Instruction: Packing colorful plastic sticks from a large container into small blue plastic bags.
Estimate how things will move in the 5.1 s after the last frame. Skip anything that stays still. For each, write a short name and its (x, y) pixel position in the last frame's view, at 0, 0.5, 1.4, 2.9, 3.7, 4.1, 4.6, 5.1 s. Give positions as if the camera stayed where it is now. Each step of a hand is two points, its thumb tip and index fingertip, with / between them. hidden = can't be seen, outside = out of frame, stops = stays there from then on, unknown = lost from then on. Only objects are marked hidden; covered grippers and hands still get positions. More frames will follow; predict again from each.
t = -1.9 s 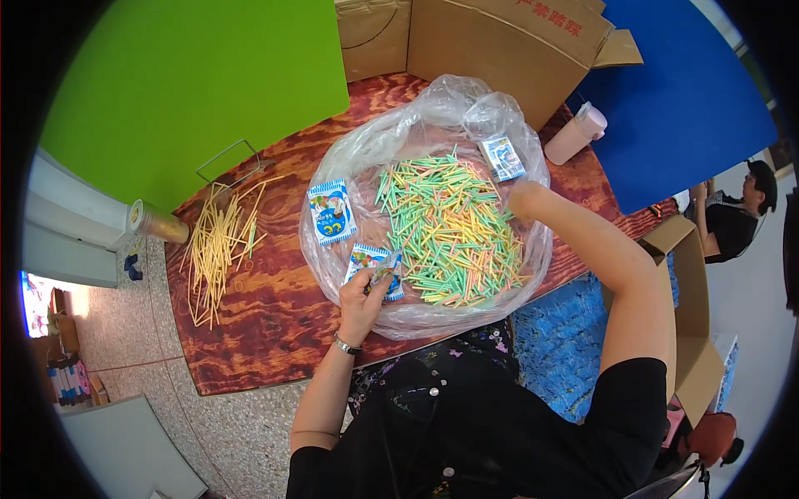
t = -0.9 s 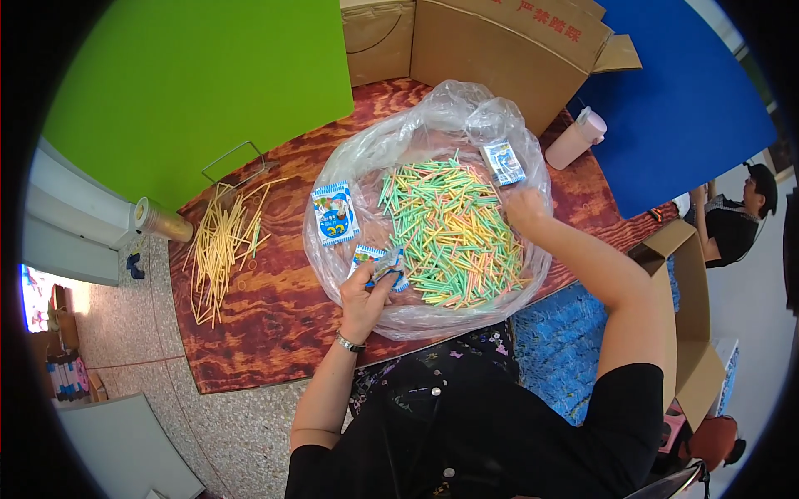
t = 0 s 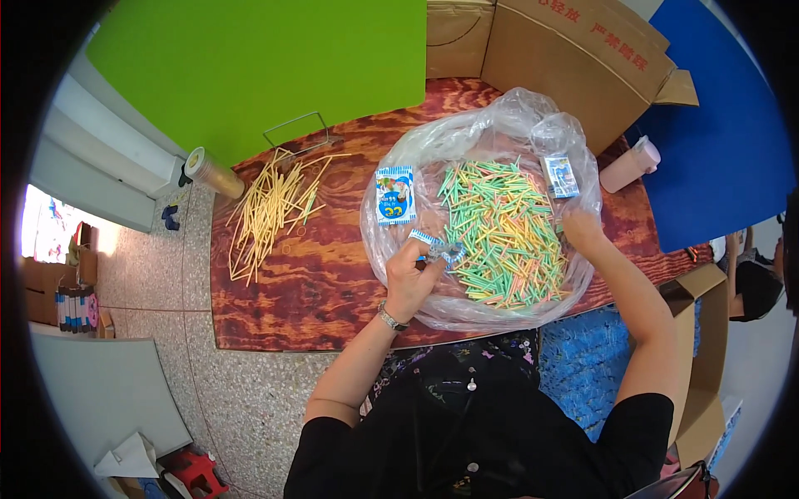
small blue plastic bag: (443, 252) (446, 246) (435, 244) (394, 201) stops
small blue plastic bag: hidden hidden hidden (415, 253) (438, 260) stops
bunch of colorful plastic sticks: (561, 230) (483, 239) (443, 237) hidden hidden hidden hidden hidden
left hand: (440, 257)/(437, 250) (441, 252)/(434, 245) (446, 249)/(433, 222) (414, 263)/(406, 250) (439, 274)/(426, 274) (440, 274)/(428, 274) stops
right hand: (569, 222)/(569, 218) (498, 251)/(498, 238) (465, 227)/(442, 196) (442, 247)/(436, 234) (527, 188)/(512, 173) (517, 193)/(507, 181) (523, 185)/(519, 176) (511, 182)/(511, 188)

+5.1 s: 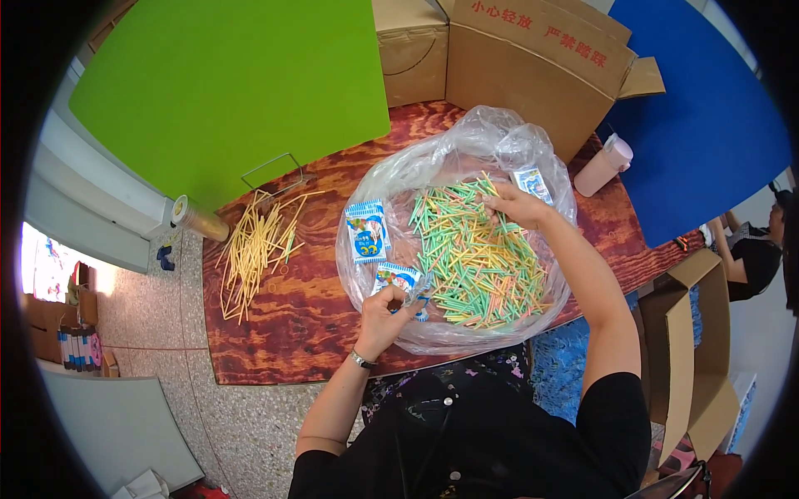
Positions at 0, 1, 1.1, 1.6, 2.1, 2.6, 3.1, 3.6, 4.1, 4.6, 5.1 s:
small blue plastic bag: (416, 289) (412, 292) (411, 293) (416, 278) (425, 286) (428, 291) (431, 290) (429, 285) (429, 289) (439, 270) (450, 268)
bunch of colorful plastic sticks: (492, 203) (536, 241) (536, 243) (513, 213) (438, 276) (449, 284) (451, 281) (446, 282) hidden hidden hidden
left hand: (421, 303)/(409, 305) (418, 306)/(407, 307) (417, 306)/(406, 307) (421, 290)/(411, 283) (432, 306)/(419, 295) (427, 305)/(417, 293) (416, 301)/(413, 295) (408, 299)/(412, 291) (414, 297)/(419, 283) (446, 287)/(433, 259) (454, 286)/(442, 262)
right hand: (481, 201)/(482, 208) (541, 239)/(544, 236) (540, 242)/(543, 239) (520, 232)/(519, 221) (449, 291)/(416, 263) (467, 303)/(425, 263) (463, 302)/(426, 251) (465, 288)/(424, 243) (451, 285)/(401, 254) (451, 276)/(400, 214) (452, 212)/(434, 176)

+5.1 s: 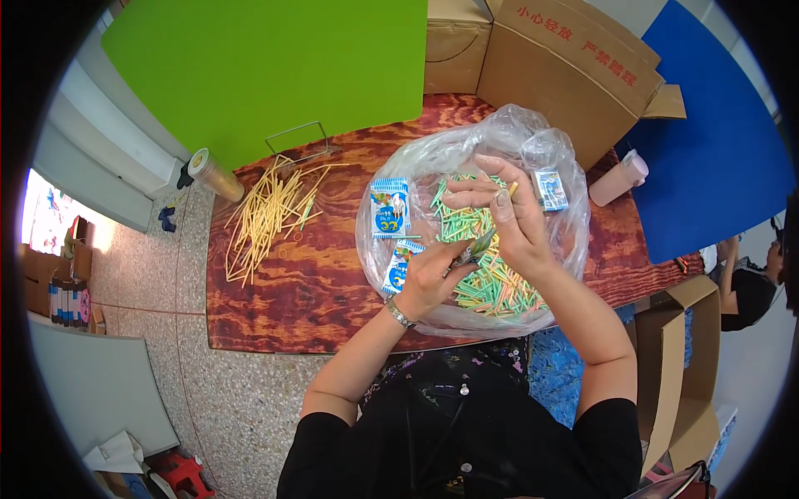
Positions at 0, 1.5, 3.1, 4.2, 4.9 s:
small blue plastic bag: (472, 252) (386, 215) stops
small blue plastic bag: (402, 268) (402, 268) (414, 275) (420, 255) (424, 257)
left hand: (475, 268)/(468, 243) (370, 214)/(371, 216) (410, 275)/(403, 282) (440, 281)/(419, 285) (441, 281)/(420, 283)
right hand: (496, 190)/(480, 157) (426, 241)/(426, 225) (458, 236)/(456, 226) (451, 198)/(451, 196) (450, 202)/(451, 197)

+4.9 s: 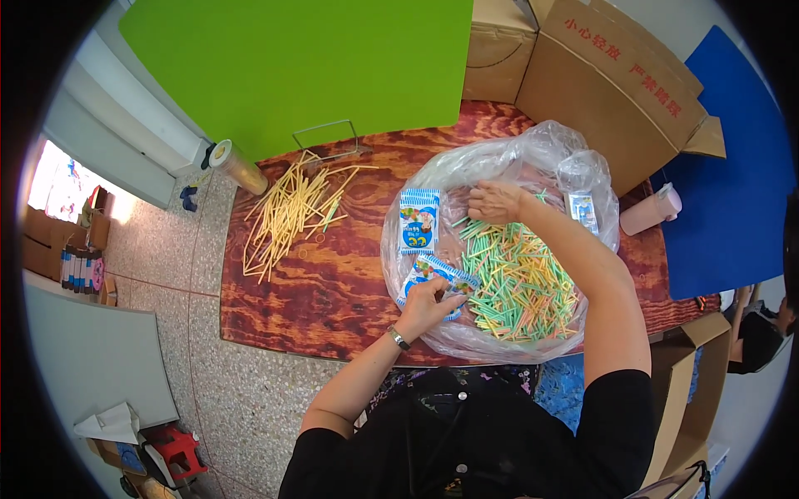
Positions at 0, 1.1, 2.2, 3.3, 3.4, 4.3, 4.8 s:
small blue plastic bag: (449, 278) (447, 278) (456, 287) (478, 279) (478, 278) (420, 228) (419, 230)
bunch of colorful plastic sticks: (473, 207) (535, 262) hidden (490, 274) (486, 276) hidden hidden
left hand: (463, 299)/(441, 299) (456, 292)/(438, 297) (465, 297)/(452, 297) (477, 288)/(474, 269) (479, 287)/(478, 266) (400, 247)/(392, 226) (429, 275)/(421, 258)
right hand: (479, 216)/(481, 211) (541, 244)/(523, 231) (578, 262)/(582, 261) (503, 298)/(500, 266) (497, 296)/(494, 261) (427, 220)/(427, 205) (448, 272)/(449, 256)

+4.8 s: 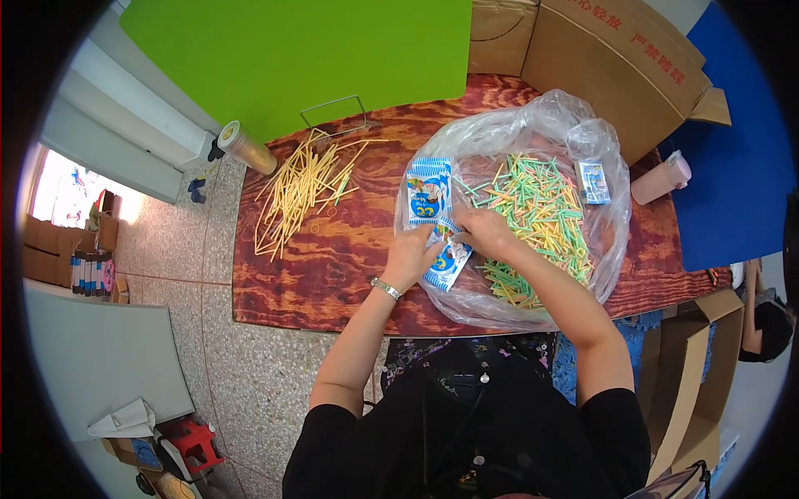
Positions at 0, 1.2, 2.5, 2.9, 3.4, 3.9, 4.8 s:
small blue plastic bag: (444, 249) (494, 250) (497, 255) (496, 251) (493, 251) (491, 245) (486, 242)
bunch of colorful plastic sticks: hidden hidden (550, 199) (584, 198) hidden hidden (514, 230)
left hand: (441, 244)/(433, 229) (479, 267)/(462, 267) (484, 268)/(471, 267) (482, 268)/(472, 267) (482, 265)/(481, 260) (481, 257)/(481, 246) (485, 245)/(472, 235)
right hand: (460, 241)/(460, 225) (522, 202)/(512, 187) (549, 193)/(538, 194) (585, 206)/(589, 201) (588, 238)/(589, 238) (596, 238)/(598, 236) (522, 251)/(495, 213)

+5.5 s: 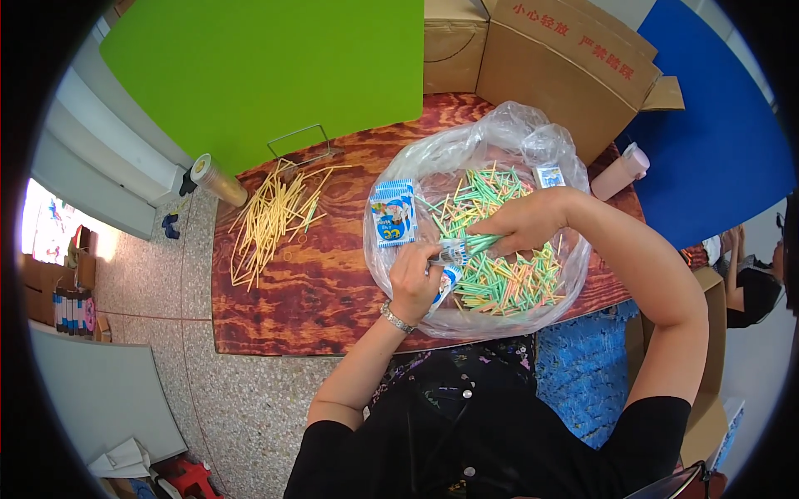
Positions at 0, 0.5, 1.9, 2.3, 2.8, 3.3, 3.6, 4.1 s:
small blue plastic bag: (448, 253) (454, 252) (446, 233) (429, 236) (398, 235) (388, 222) stops
small blue plastic bag: (444, 284) (444, 284) (444, 284) (444, 284) (444, 284) (431, 279) (443, 269) (456, 262)
left hand: (434, 261)/(436, 250) (445, 260)/(442, 248) (455, 242)/(461, 221) (424, 240)/(437, 229) (386, 232)/(400, 225) (388, 231)/(372, 216) (427, 273)/(420, 257) (444, 285)/(436, 282)
right hand: (494, 258)/(469, 237) (494, 236)/(475, 211) (475, 222)/(459, 211) (453, 197)/(441, 187) (438, 226)/(430, 191) (448, 266)/(449, 258) (459, 263)/(458, 256) (473, 270)/(469, 256)

